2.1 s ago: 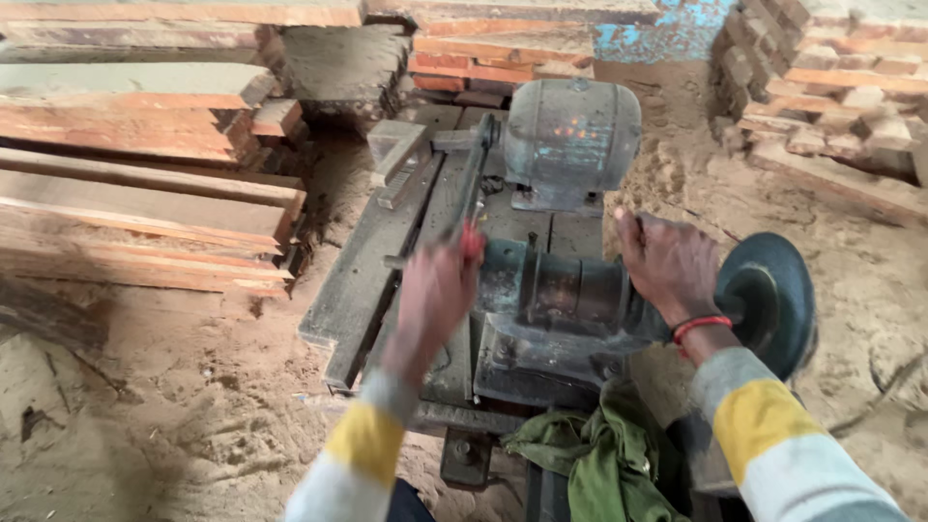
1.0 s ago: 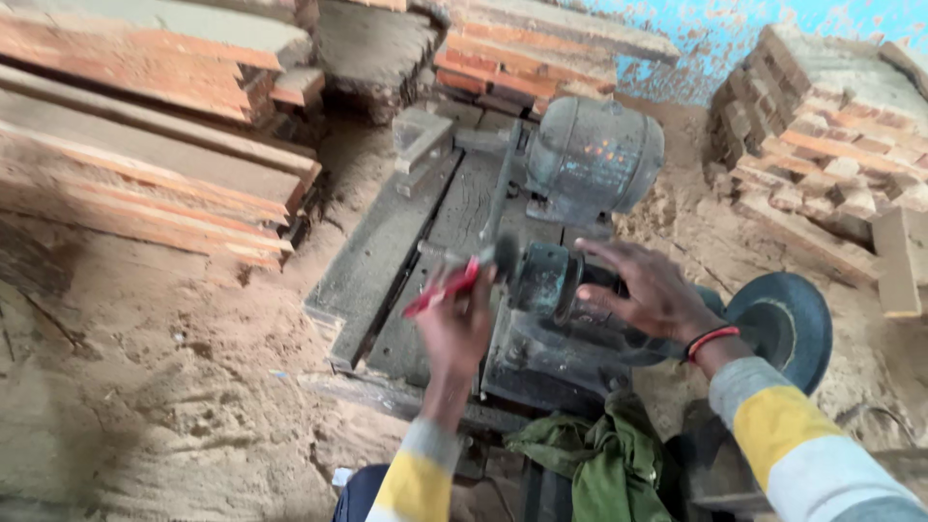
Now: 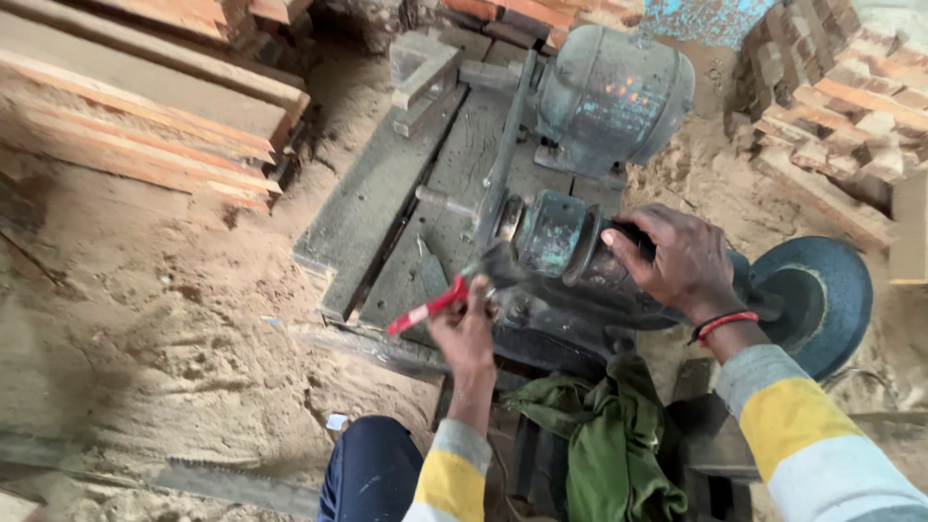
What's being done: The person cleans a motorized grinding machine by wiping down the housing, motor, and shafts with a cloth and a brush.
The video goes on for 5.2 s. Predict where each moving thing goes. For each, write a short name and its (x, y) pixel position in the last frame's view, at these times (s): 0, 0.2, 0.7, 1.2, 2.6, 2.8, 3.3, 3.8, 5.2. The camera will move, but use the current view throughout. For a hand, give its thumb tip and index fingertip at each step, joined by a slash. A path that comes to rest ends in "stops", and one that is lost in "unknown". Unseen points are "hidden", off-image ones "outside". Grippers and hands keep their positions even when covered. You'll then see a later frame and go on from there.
red-handled paintbrush: (452, 296) (467, 314) (439, 286) (460, 278) (459, 281) (460, 280) (439, 282) (440, 228) (456, 235)
left hand: (479, 277)/(481, 289) (490, 311)/(491, 314) (453, 289)/(449, 285) (477, 291)/(476, 280) (475, 293)/(471, 283) (478, 294)/(472, 283) (462, 298)/(458, 289) (467, 243)/(463, 240) (491, 240)/(488, 244)
right hand: (604, 235)/(618, 223) (608, 233)/(621, 223) (608, 230)/(623, 221) (606, 228)/(620, 221) (601, 229)/(622, 219) (575, 225)/(601, 207) (561, 228)/(591, 206) stops

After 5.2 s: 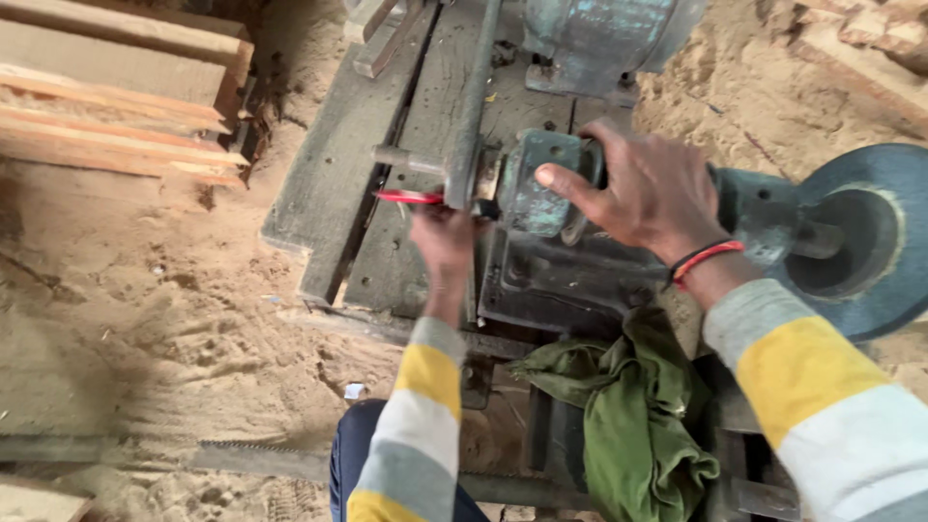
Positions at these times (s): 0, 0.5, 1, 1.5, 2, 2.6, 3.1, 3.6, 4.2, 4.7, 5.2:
red-handled paintbrush: (435, 200) (482, 231) (456, 212) (470, 224) (425, 224) (520, 310) (596, 338) (679, 356) (836, 390) (695, 353) (689, 359)
green cloth: (628, 410) (628, 410) (628, 410) (628, 410) (628, 410) (628, 410) (628, 410) (628, 410) (638, 403) (503, 344) (462, 317)
left hand: (476, 200)/(474, 204) (497, 238)/(495, 227) (486, 206)/(492, 216) (494, 227)/(495, 226) (445, 211)/(449, 215) (534, 298)/(531, 284) (601, 330)/(597, 324) (614, 366)/(600, 347) (670, 470)/(671, 390) (509, 355)/(459, 316) (457, 334)/(422, 297)
right hand: (549, 183)/(588, 143) (546, 183)/(586, 138) (549, 182)/(588, 147) (547, 184)/(591, 147) (547, 184)/(590, 146) (549, 187)/(589, 150) (545, 187)/(583, 146) (620, 397)/(597, 335) (830, 379)/(808, 360) (692, 346)/(685, 329) (680, 348)/(684, 337)

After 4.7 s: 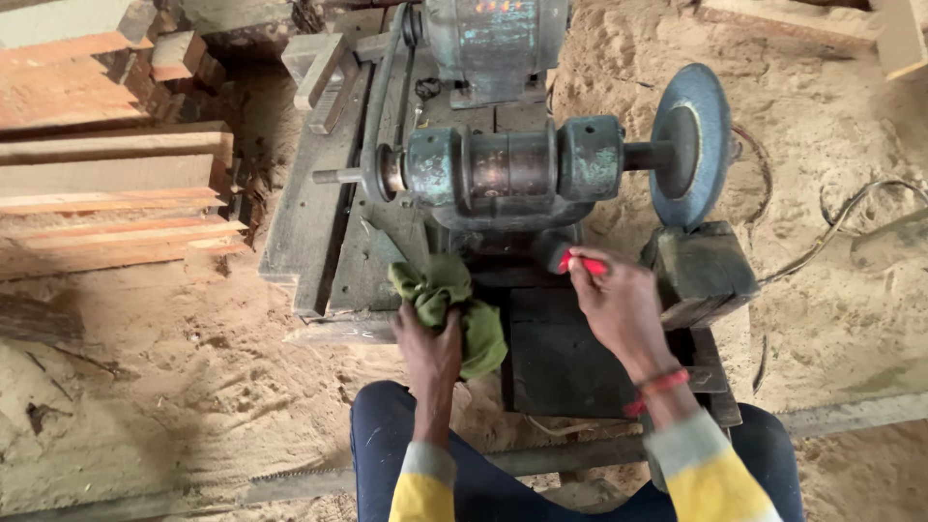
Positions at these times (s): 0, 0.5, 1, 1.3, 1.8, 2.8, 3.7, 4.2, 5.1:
red-handled paintbrush: (577, 262) (568, 266) (564, 286) (552, 320) (555, 308) (544, 322) (640, 213) (585, 259) (595, 101)
green cloth: (452, 307) (414, 292) (355, 280) (350, 274) stops
left hand: (458, 313)/(413, 294) (419, 312)/(382, 286) (393, 272)/(332, 249) (469, 282)/(461, 263) (577, 206)/(546, 107) (529, 207)/(524, 133) (526, 206)/(525, 137) (537, 208)/(531, 129) (532, 205)/(528, 126)
right hand: (582, 261)/(578, 250) (569, 263)/(574, 255) (566, 272)/(586, 294) (548, 283)/(574, 304) (596, 290)/(595, 290) (533, 329)/(539, 330) (619, 203)/(632, 189) (575, 251)/(581, 241) (586, 100)/(588, 93)

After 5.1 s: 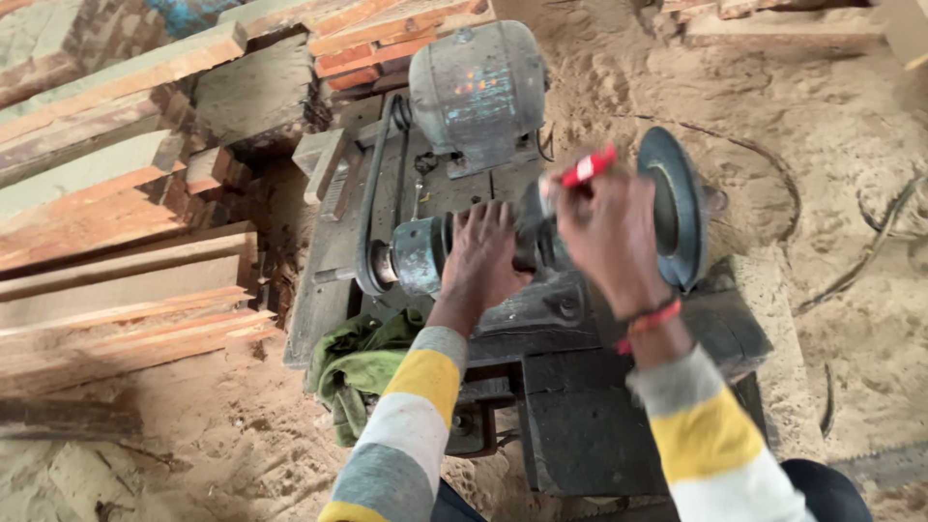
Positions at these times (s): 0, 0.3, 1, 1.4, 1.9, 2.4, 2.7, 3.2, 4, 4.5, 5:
red-handled paintbrush: (566, 181) (601, 155) (563, 143) (569, 173) (583, 184) (556, 139) (591, 170) (577, 149) (553, 135) (569, 150) (631, 134)
right hand: (558, 181)/(558, 174) (584, 155)/(584, 154) (554, 136)/(554, 141) (553, 181)/(569, 184) (592, 168)/(601, 166) (557, 125)/(558, 126) (582, 174)/(598, 175) (570, 144)/(572, 142) (552, 129)/(557, 132) (565, 150)/(579, 147) (629, 132)/(640, 135)

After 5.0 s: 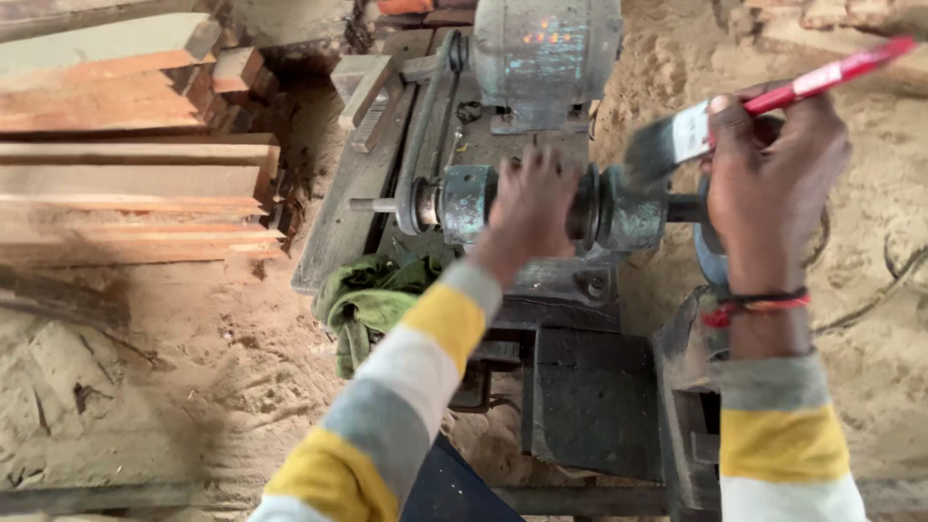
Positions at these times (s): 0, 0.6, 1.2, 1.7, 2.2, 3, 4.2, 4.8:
red-handled paintbrush: (740, 112) (666, 83) (641, 91) (692, 151) (639, 79) (644, 69) (636, 113) (692, 81)
left hand: (566, 253)/(577, 160) (560, 219)/(576, 163) (567, 245)/(570, 163) (568, 251)/(574, 169) (570, 234)/(571, 157) (570, 239)/(575, 152) (574, 243)/(576, 154) (575, 233)/(574, 160)
right hand: (734, 111)/(743, 117) (650, 86)/(668, 84) (619, 96)/(642, 96) (680, 143)/(704, 133) (627, 74)/(645, 67) (626, 69)/(650, 60) (627, 112)/(629, 113) (679, 85)/(680, 86)

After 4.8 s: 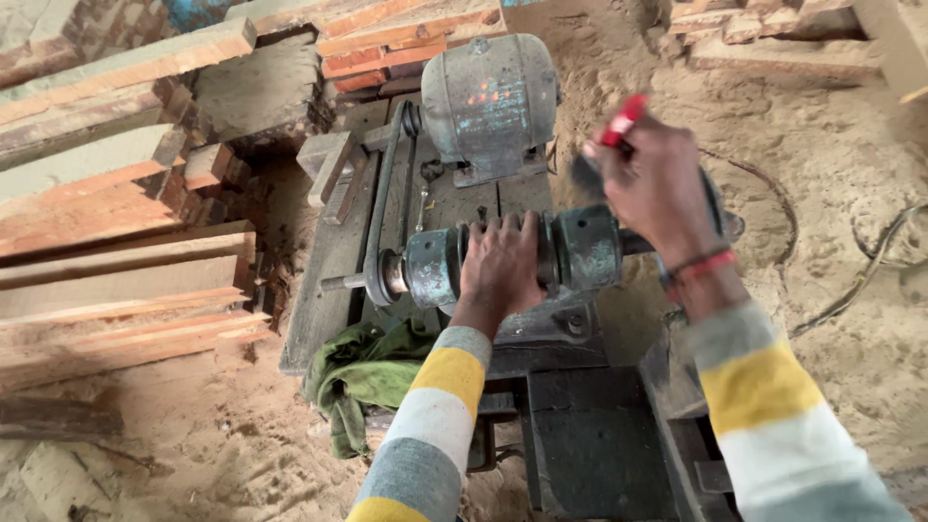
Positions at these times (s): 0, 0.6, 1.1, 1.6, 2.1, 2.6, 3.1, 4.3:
red-handled paintbrush: (609, 138) (597, 223) (570, 313) (572, 151) (643, 272) (667, 272) (649, 215) (655, 202)
right hand: (598, 143)/(600, 143) (588, 228)/(583, 223) (567, 303)/(555, 290) (569, 156)/(569, 162) (628, 270)/(624, 264) (651, 271)/(652, 272) (637, 209)/(638, 204) (646, 192)/(647, 198)

